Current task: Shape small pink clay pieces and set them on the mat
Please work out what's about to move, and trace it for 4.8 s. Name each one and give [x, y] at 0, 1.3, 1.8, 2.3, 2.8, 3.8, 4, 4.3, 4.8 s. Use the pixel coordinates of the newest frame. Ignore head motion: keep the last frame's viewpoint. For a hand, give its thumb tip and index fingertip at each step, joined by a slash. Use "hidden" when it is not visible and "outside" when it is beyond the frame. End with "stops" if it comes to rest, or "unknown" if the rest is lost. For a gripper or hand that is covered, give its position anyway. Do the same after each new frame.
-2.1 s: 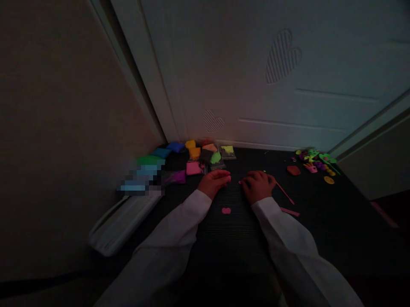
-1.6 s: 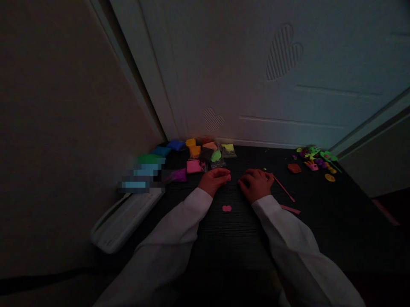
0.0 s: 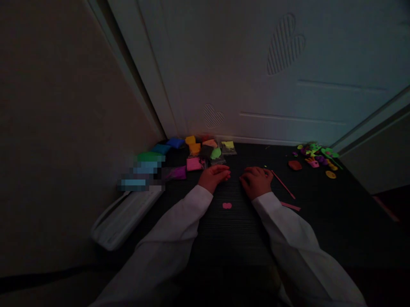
left hand: [229, 172]/[228, 169] [222, 167]/[225, 168] [236, 181]/[237, 176] [234, 176]/[234, 177] [234, 177]/[235, 176] [235, 177]/[236, 176] [234, 177]/[236, 176] [233, 176]/[235, 175] [215, 165]/[216, 164]

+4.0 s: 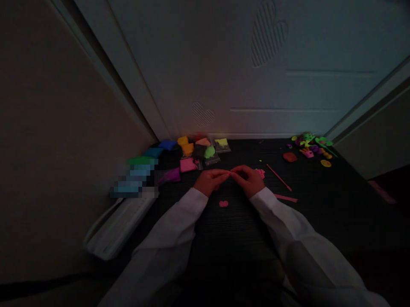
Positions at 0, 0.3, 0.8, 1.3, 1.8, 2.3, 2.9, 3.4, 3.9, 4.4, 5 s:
left hand: [228, 175]/[231, 173] [227, 174]/[230, 173] [209, 164]/[210, 163] [210, 173]/[208, 172] [210, 170]/[207, 170] [220, 169]/[221, 171] [227, 174]/[228, 176] [228, 177]/[228, 177] stops

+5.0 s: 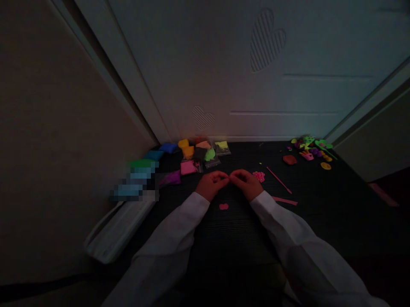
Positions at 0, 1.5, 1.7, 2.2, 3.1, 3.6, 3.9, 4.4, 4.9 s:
small pink clay disc: [229, 177] [229, 176] [229, 177] [230, 177] [229, 194] [228, 203] [227, 204] [230, 206] [231, 206]
left hand: [229, 180]/[228, 180] [228, 175]/[228, 175] [228, 175]/[228, 176] [229, 176]/[228, 176] [214, 165]/[217, 168] [213, 164]/[216, 167] stops
right hand: [231, 178]/[231, 176] [230, 179]/[229, 179] [230, 179]/[229, 180] [230, 180]/[230, 181] [230, 193]/[231, 195] [231, 201]/[230, 204] [231, 202]/[230, 203] [234, 206]/[234, 205] [235, 204]/[234, 204]

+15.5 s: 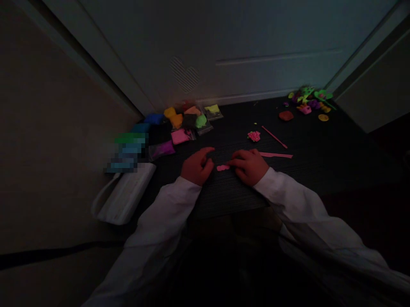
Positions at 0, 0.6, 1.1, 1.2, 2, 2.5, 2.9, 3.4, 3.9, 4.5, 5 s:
tiny pink clay piece: hidden [195, 148] [201, 143] [203, 142] [214, 133] stops
left hand: [210, 161]/[213, 150] [193, 147]/[193, 139] [204, 130]/[203, 132] [209, 126]/[210, 130] [212, 130]/[212, 133] [213, 131]/[215, 129] [214, 133]/[213, 132] [215, 133]/[213, 130] [215, 131]/[214, 124] stops
right hand: [237, 169]/[228, 165] [238, 166]/[229, 163] [231, 135]/[224, 124] [229, 129]/[224, 120] [221, 137]/[218, 130] [223, 136]/[219, 129] [224, 135]/[218, 129] [221, 137]/[218, 130] stops

